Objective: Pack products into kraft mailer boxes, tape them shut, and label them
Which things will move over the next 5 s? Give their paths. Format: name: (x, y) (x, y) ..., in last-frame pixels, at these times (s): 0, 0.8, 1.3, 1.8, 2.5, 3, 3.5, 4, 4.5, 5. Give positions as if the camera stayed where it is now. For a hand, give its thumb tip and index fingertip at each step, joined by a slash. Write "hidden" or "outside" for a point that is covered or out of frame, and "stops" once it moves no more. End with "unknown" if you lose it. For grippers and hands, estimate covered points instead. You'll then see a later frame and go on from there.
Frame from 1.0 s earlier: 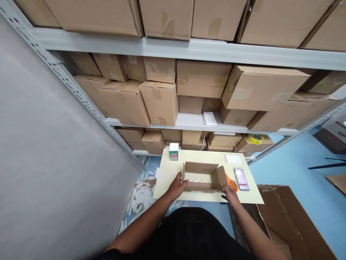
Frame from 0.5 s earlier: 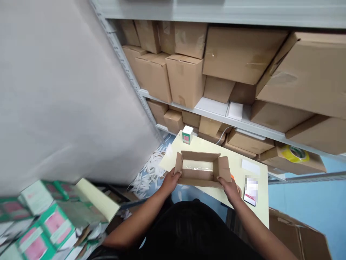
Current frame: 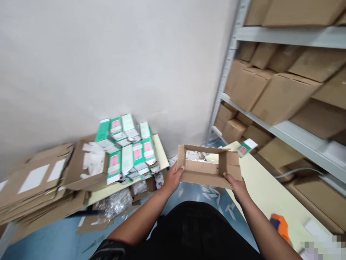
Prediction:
kraft mailer box: (205, 166) (130, 154) (120, 157) (113, 157) (113, 164) (182, 158) (236, 164) (241, 165) stops
green and white product carton: (247, 147) (247, 147) (247, 147) (247, 147) (247, 147) (247, 147) (247, 147) (247, 147) (245, 144) (251, 128)
small white paper scrap: hidden hidden hidden hidden (114, 166) (180, 158) (226, 164) (234, 165) stops
left hand: (183, 166)/(185, 161) (82, 175)/(86, 174) unknown
right hand: (224, 172)/(226, 170) (134, 153)/(142, 151) (130, 145)/(136, 145) (120, 151)/(128, 150) (122, 162)/(132, 162) (203, 167)/(205, 169) (251, 185)/(250, 185) (252, 180)/(253, 183) (268, 197)/(268, 193) (277, 186)/(277, 185)

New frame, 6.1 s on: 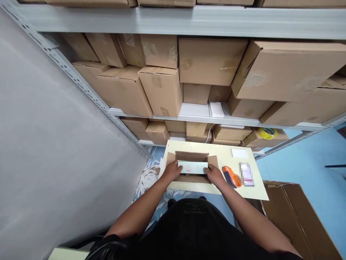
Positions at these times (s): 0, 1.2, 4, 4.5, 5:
kraft mailer box: (192, 169) (194, 170) outside outside outside
green and white product carton: (192, 168) (193, 171) outside outside outside
right hand: (205, 168)/(205, 169) (206, 173)/(208, 171) outside outside outside

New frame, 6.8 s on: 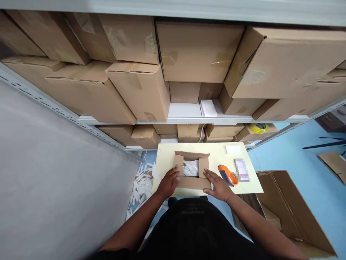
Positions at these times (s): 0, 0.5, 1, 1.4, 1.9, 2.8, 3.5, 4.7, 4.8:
orange and blue tape dispenser: (228, 175) (228, 175) (228, 175) (228, 174) (205, 164) (197, 163) (195, 164) (224, 174) (225, 178)
left hand: (178, 178)/(181, 173) (176, 163)/(175, 157) (183, 174)/(185, 166) (182, 175)/(185, 166) (183, 173)/(186, 169) (164, 167)/(167, 167) (179, 171)/(176, 160) (187, 174)/(183, 161) (187, 174)/(183, 161)
right hand: (204, 190)/(203, 173) (205, 169)/(207, 165) (211, 172)/(211, 169) (227, 181)/(228, 179) (209, 168)/(211, 170) (194, 163)/(201, 164) (194, 165)/(199, 163) (219, 166)/(224, 173) (222, 169)/(226, 177)

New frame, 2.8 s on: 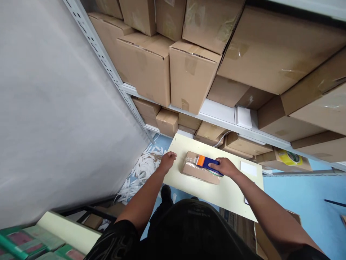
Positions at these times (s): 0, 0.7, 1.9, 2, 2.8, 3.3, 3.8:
kraft mailer box: (201, 168) (202, 168) (207, 168) (207, 167) (203, 168) (203, 169) (207, 164)
orange and blue tape dispenser: (209, 165) (207, 165) (231, 187) (230, 191) (233, 184) (233, 184) (232, 181)
left hand: (176, 155)/(178, 157) (190, 165)/(190, 154) (196, 171)/(196, 157) (195, 171)/(196, 157) (185, 167)/(187, 160) (181, 167)/(184, 165) (190, 164)/(190, 160)
right hand: (208, 164)/(214, 168) (207, 166)/(211, 166) (229, 178)/(232, 186) (231, 181)/(232, 191) (218, 193)/(221, 179) (216, 187)/(213, 183) (227, 182)/(226, 181)

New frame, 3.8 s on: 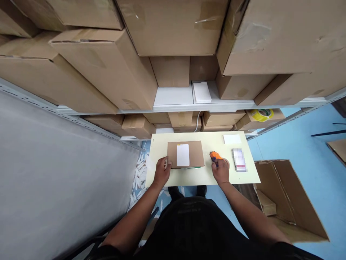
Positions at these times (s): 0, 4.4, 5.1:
orange and blue tape dispenser: (217, 160) (198, 179) (204, 178)
left hand: (170, 162)/(169, 157) (194, 170)/(186, 153) (191, 171)/(186, 155)
right hand: (213, 163)/(213, 161) (200, 172)/(194, 177) (207, 171)/(201, 176)

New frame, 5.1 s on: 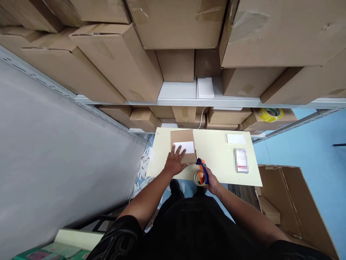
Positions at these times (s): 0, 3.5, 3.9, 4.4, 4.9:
kraft mailer box: (183, 147) (183, 154) (186, 154) (188, 153) (189, 154)
orange and blue tape dispenser: (201, 173) (204, 184) (212, 165) (211, 199) (191, 188)
left hand: (188, 164)/(185, 149) (172, 164)/(186, 164) (192, 176)/(195, 156) (198, 172)/(198, 153) (199, 172)/(199, 153)
right hand: (205, 167)/(198, 171) (207, 177)/(202, 182) (215, 159)/(211, 163) (215, 189)/(208, 194) (190, 178)/(191, 181)

